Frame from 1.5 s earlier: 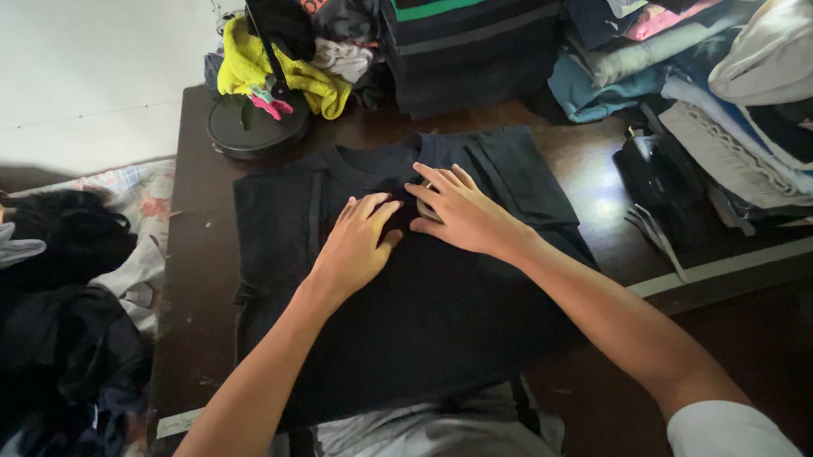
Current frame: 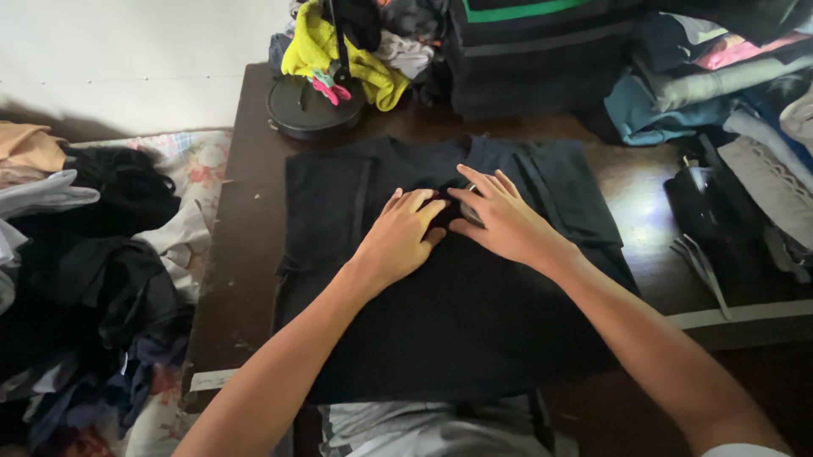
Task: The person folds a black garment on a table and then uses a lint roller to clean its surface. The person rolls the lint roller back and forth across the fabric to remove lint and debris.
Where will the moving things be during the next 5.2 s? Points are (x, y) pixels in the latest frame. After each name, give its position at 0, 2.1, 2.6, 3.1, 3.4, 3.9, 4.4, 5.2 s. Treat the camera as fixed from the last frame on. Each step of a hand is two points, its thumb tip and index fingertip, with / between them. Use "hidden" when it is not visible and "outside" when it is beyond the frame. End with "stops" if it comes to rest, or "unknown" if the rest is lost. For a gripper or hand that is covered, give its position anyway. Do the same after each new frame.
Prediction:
left hand: (440, 234)/(443, 201) (580, 224)/(582, 201) (576, 224)/(579, 200) (547, 215)/(539, 185) (459, 193)/(449, 156) (420, 203)/(404, 166) (417, 207)/(407, 173) (418, 208)/(409, 174)

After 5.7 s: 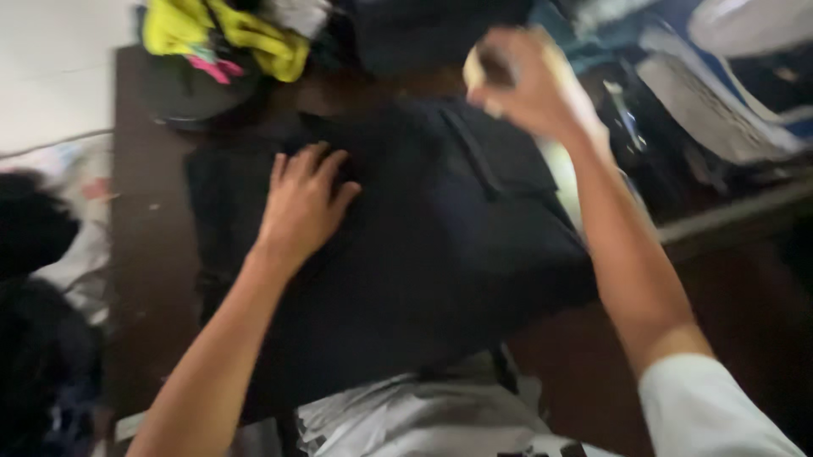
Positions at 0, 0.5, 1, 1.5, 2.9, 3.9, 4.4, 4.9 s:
black T-shirt: (387, 248) (387, 248) (387, 248) (387, 248) (382, 222) (387, 227) (384, 223) (393, 218)
roll of masking tape: (489, 70) (618, 83) (601, 110) (618, 107) stops
left hand: (354, 187)/(337, 151) (357, 186)/(338, 150) (319, 168)/(303, 141) (309, 161)/(278, 126) (239, 384)/(201, 382) (179, 254)/(166, 247) (189, 264)/(159, 255) (241, 338)/(210, 337)
right hand: (481, 98)/(493, 52) (593, 107)/(632, 50) (557, 126)/(587, 75) (424, 133)/(424, 93) (587, 285)/(597, 275) (584, 164)/(581, 162) (570, 186)/(574, 185) (589, 222)/(597, 221)

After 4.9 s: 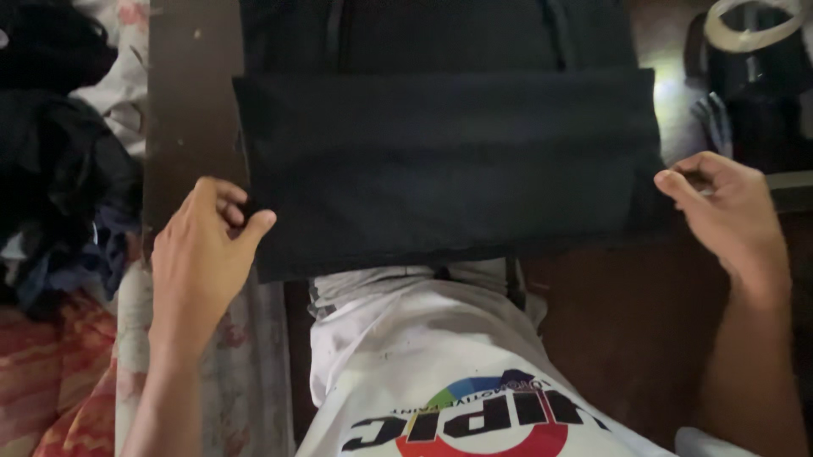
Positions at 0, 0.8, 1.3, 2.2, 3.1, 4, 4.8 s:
black T-shirt: (445, 127) (458, 159) (448, 152) (436, 98) (435, 135) (431, 132) (429, 123)
left hand: (268, 216)/(237, 208) (271, 324)/(291, 274) (250, 280)/(252, 256) (258, 10)/outside (242, 30)/(235, 21) (232, 10)/(226, 8) (217, 129)/(193, 119)
right hand: (660, 177)/(668, 178) (691, 224)/(679, 220) (706, 196)/(711, 182) (621, 5)/(623, 4) (629, 21)/(634, 19) (616, 4)/(619, 1) (671, 128)/(661, 121)

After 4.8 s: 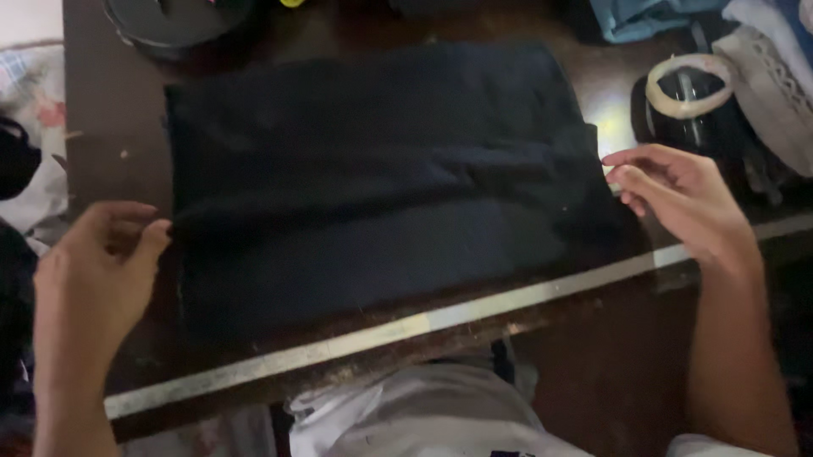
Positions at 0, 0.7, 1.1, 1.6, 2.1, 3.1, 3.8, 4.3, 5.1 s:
left hand: (165, 219)/(139, 210) (171, 242)/(162, 230) (183, 253)/(141, 218) (184, 275)/(134, 235) (191, 317)/(145, 267) (144, 124)/(132, 108) (182, 95)/(163, 98) (153, 85)/(140, 85) (166, 102)/(149, 102)
right hand: (617, 170)/(607, 162) (609, 169)/(604, 170) (609, 181)/(603, 185) (615, 197)/(613, 179) (619, 229)/(623, 195) (576, 71)/(585, 71) (549, 58)/(552, 53) (557, 33)/(560, 26) (536, 51)/(543, 42)

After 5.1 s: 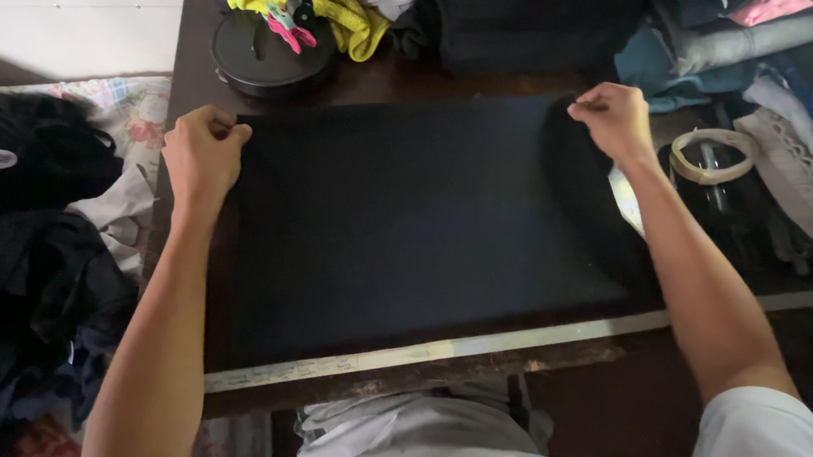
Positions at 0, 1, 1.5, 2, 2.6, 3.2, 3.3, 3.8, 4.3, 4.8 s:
roll of masking tape: (713, 155) (712, 143) (468, 144) (436, 129) (450, 138) (439, 166) (441, 168) (424, 165) (436, 167) (436, 158)
left hand: (244, 129)/(230, 128) (442, 165)/(453, 157) (458, 178)/(460, 147) (447, 168)/(435, 154) (444, 167)/(438, 151) (460, 188)/(444, 187) (464, 192)/(445, 193) (463, 192)/(439, 196) (470, 204)/(453, 197) (468, 205)/(454, 195)
right hand: (573, 108)/(580, 101) (736, 158)/(733, 150) (506, 150)/(493, 137) (478, 140)/(484, 136) (509, 126)/(494, 127) (485, 147)/(487, 141) (483, 149)/(486, 143) (468, 173)/(466, 151) (480, 165)/(479, 155) (480, 167)/(480, 153)

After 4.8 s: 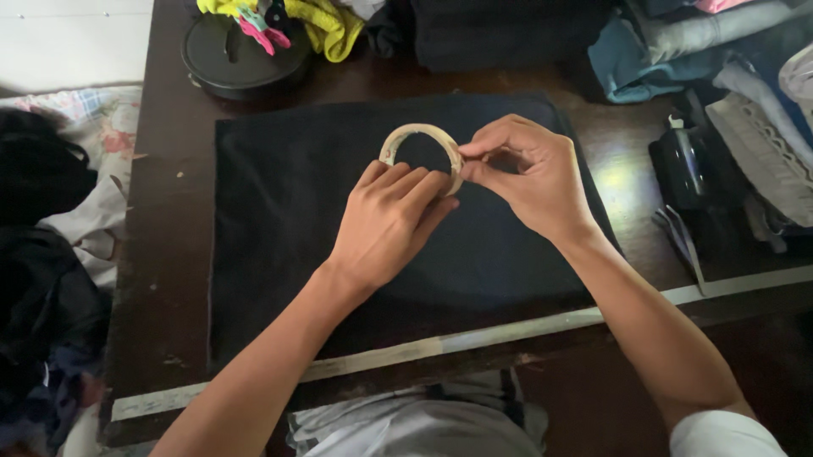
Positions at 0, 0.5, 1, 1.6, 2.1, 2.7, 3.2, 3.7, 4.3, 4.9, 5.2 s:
roll of masking tape: (420, 160) (418, 163) (416, 167) (419, 170) (413, 171) (417, 179) (418, 182) (416, 166) (428, 168) (437, 187) (442, 187)
left hand: (454, 204)/(439, 195) (448, 204)/(440, 192) (448, 204)/(437, 194) (452, 202)/(439, 193) (449, 203)/(438, 194) (456, 211)/(443, 206) (457, 196)/(443, 194) (445, 177)/(432, 178) (450, 164)/(443, 167) (452, 163)/(458, 164) (449, 160)/(456, 165)
right hand: (464, 166)/(463, 152) (463, 168)/(465, 158) (462, 171)/(461, 158) (466, 159)/(464, 151) (465, 168)/(456, 154) (467, 174)/(466, 164) (461, 166)/(469, 159) (462, 161)/(474, 155) (465, 162)/(477, 164) (460, 162)/(470, 160) (457, 169)/(459, 158)

